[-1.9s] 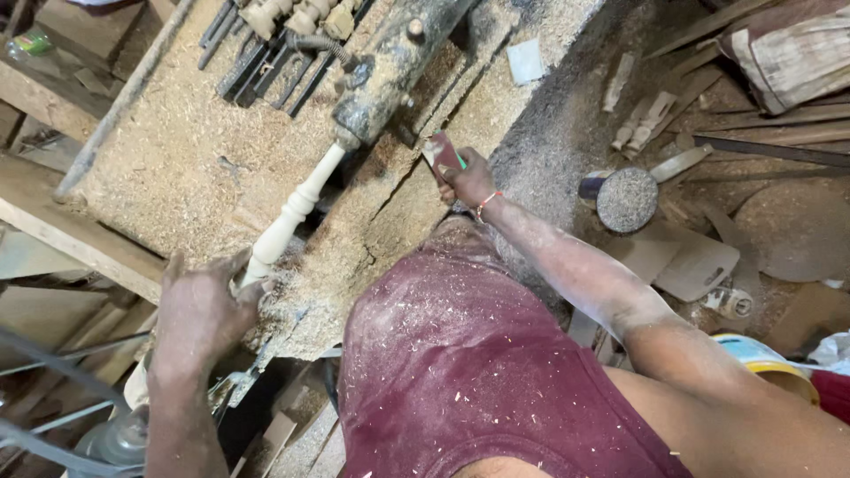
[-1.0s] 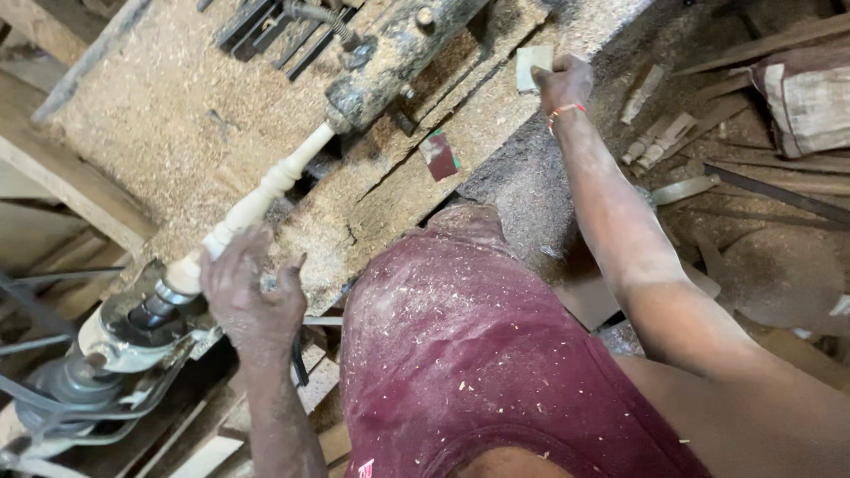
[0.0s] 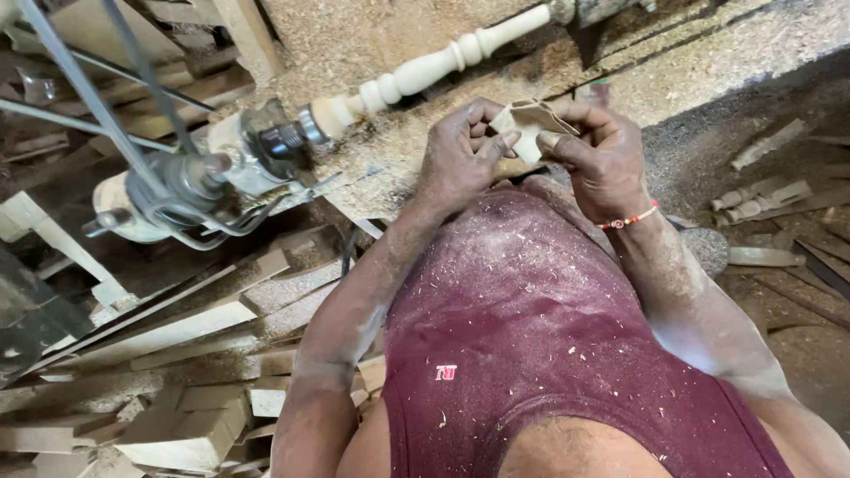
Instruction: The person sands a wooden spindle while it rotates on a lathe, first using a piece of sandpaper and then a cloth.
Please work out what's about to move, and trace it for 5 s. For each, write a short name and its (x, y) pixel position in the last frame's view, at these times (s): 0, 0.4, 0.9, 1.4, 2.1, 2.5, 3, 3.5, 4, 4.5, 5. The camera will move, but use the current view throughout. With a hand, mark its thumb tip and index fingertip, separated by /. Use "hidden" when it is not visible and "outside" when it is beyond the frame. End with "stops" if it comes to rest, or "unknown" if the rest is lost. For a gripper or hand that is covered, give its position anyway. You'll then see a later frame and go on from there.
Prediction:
pale folded sanding cloth: (531, 127) (484, 152) (478, 64) (473, 26) (481, 44) (487, 44) (474, 46) (500, 39) (489, 46) (501, 40) (507, 34)
left hand: (514, 136)/(514, 126) (448, 150)/(472, 144) (461, 53)/(476, 40) (462, 16)/outside (474, 39)/(502, 17) (470, 46)/(496, 33) (472, 44)/(484, 50) (494, 37)/(506, 37) (490, 44)/(504, 52) (497, 40)/(512, 44) (508, 32)/(517, 37)
right hand: (545, 142)/(544, 117) (496, 171)/(487, 161) (492, 87)/(484, 53) (492, 54)/(483, 17) (508, 79)/(498, 26) (515, 73)/(508, 26) (505, 85)/(493, 37) (517, 73)/(511, 28) (511, 82)/(506, 39) (520, 75)/(518, 36) (523, 73)/(524, 27)

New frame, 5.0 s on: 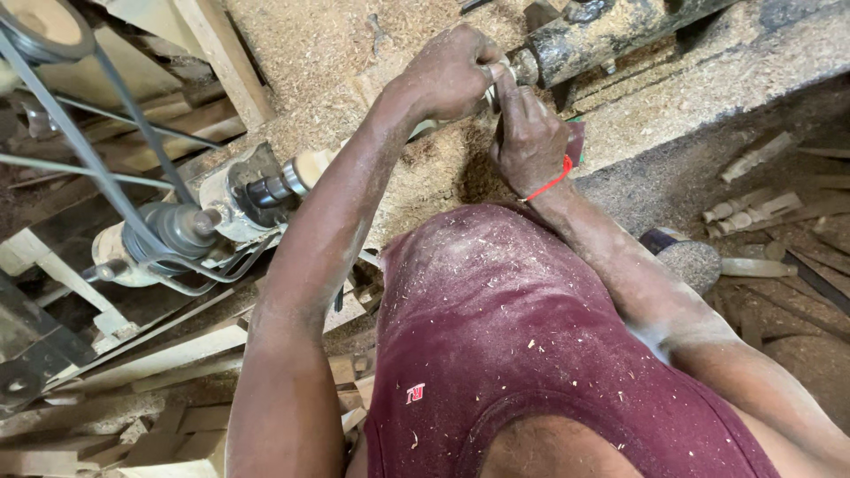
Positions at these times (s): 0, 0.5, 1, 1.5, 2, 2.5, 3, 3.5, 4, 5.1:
pale folded sanding cloth: (494, 74) (488, 81) (490, 78) (477, 84) (470, 87) (490, 74) (527, 74) (507, 79) (508, 68) (476, 80)
left hand: (495, 73)/(503, 77) (486, 81)/(498, 88) (490, 76)/(490, 94) (477, 86)/(485, 85) (472, 87)/(481, 88) (474, 80)/(492, 81) (486, 53)/(501, 42) (491, 65)/(491, 69) (491, 52)/(493, 55) (468, 87)/(458, 79)
right hand: (509, 107)/(509, 68) (504, 111)/(500, 73) (502, 115)/(502, 73) (496, 116)/(491, 78) (490, 118)/(480, 81) (502, 113)/(492, 75) (538, 96)/(518, 66) (521, 86)/(505, 89) (509, 87)/(508, 82) (479, 99)/(475, 82)

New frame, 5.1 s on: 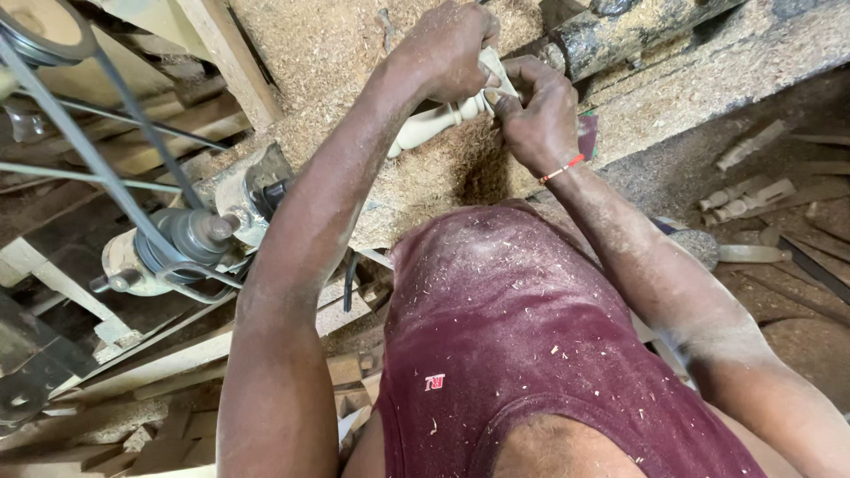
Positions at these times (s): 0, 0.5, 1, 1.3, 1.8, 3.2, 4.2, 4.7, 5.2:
pale folded sanding cloth: (495, 74) (496, 73) (490, 67) (491, 70) (487, 70) (495, 75) (501, 60) (501, 55) (493, 69)
left hand: (487, 82)/(477, 73) (480, 78)/(483, 66) (492, 69)/(487, 57) (483, 74)/(484, 46) (483, 74)/(482, 57) (483, 72)/(483, 54) (489, 56)/(479, 54) (498, 54)/(488, 45) (483, 64)/(488, 30)
right hand: (498, 94)/(495, 77) (503, 91)/(497, 79) (507, 87)/(505, 74) (503, 91)/(501, 83) (503, 91)/(505, 77) (491, 93)/(488, 84) (517, 79)/(503, 60) (512, 76)/(504, 61) (500, 88)/(495, 70)

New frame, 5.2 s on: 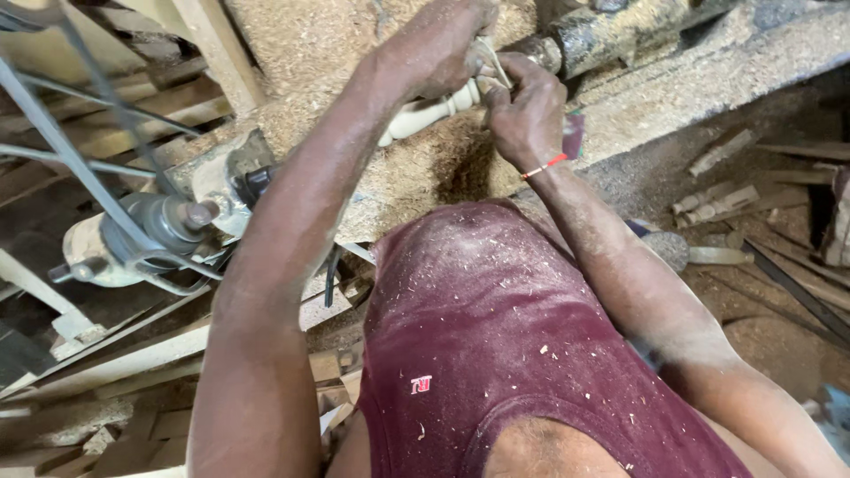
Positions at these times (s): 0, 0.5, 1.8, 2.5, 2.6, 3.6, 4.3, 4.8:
pale folded sanding cloth: (489, 64) (486, 69) (480, 60) (636, 35) (646, 44) (517, 51) (494, 67) (511, 62)
left hand: (479, 59)/(485, 24) (466, 71)/(469, 54) (477, 64)/(472, 47) (471, 53)/(478, 47) (479, 66)/(485, 59) (484, 54)/(505, 10) (481, 89)/(494, 68) (490, 71)/(510, 64)
right hand: (495, 83)/(491, 65) (479, 87)/(476, 72) (497, 87)/(501, 60) (631, 50)/(623, 39) (635, 59)/(631, 50) (532, 61)/(535, 62) (505, 86)/(507, 58) (533, 86)/(526, 60)

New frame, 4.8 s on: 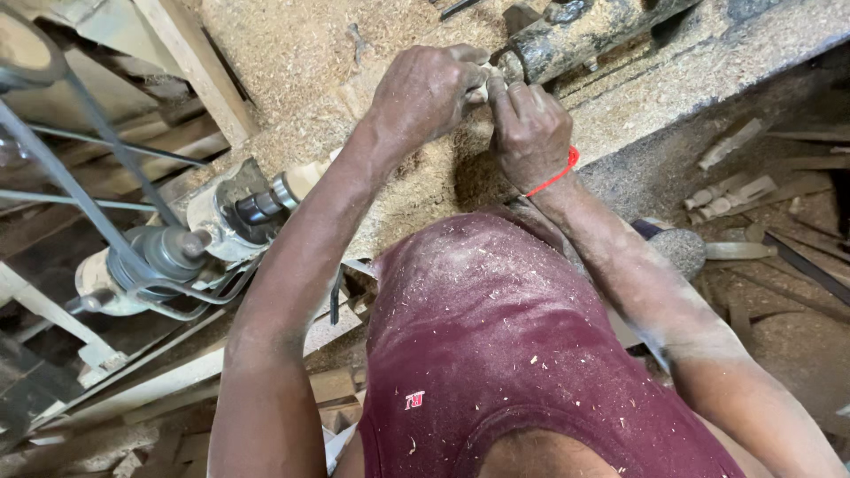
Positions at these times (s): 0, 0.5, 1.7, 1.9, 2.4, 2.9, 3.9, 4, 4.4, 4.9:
pale folded sanding cloth: (483, 80) (478, 90) (459, 94) (461, 94) (465, 96) (447, 97) (442, 96) (442, 91) (463, 78) (446, 77)
left hand: (465, 90)/(483, 81) (469, 104)/(477, 94) (453, 99)/(460, 93) (442, 88)/(457, 82) (444, 89)/(462, 81) (430, 91)/(441, 89) (417, 78)/(424, 75) (422, 77)/(429, 65) (453, 67)/(452, 29) (440, 73)/(441, 42)
right hand: (507, 101)/(497, 77) (498, 103)/(491, 83) (489, 101)/(479, 83) (491, 98)/(480, 84) (495, 99)/(484, 82) (464, 109)/(461, 92) (450, 104)/(443, 115) (451, 102)/(441, 111) (475, 87)/(465, 96) (450, 87)/(453, 92)

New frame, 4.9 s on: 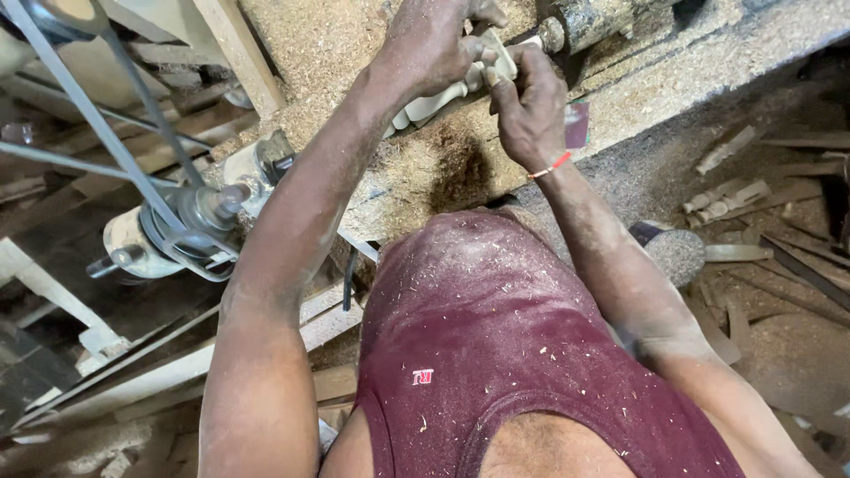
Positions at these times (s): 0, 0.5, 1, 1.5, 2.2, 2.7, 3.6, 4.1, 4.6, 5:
pale folded sanding cloth: (497, 57) (484, 54) (485, 51) (481, 48) (509, 21) (484, 54) (481, 51) (476, 56) (484, 42) (502, 34)
left hand: (492, 52)/(495, 22) (483, 58)/(487, 21) (481, 61)/(481, 28) (472, 52)/(468, 30) (494, 25)/(488, 4) (474, 57)/(495, 31) (468, 43)/(486, 26) (471, 55)/(486, 31) (476, 49)/(489, 23) (492, 42)/(494, 11)
right hand: (501, 66)/(501, 72) (491, 72)/(489, 70) (484, 69)/(483, 64) (481, 63)/(480, 62) (511, 33)/(501, 37) (489, 70)/(491, 64) (492, 66)/(489, 54) (481, 73)/(481, 56) (501, 62)/(489, 52) (508, 53)/(498, 58)

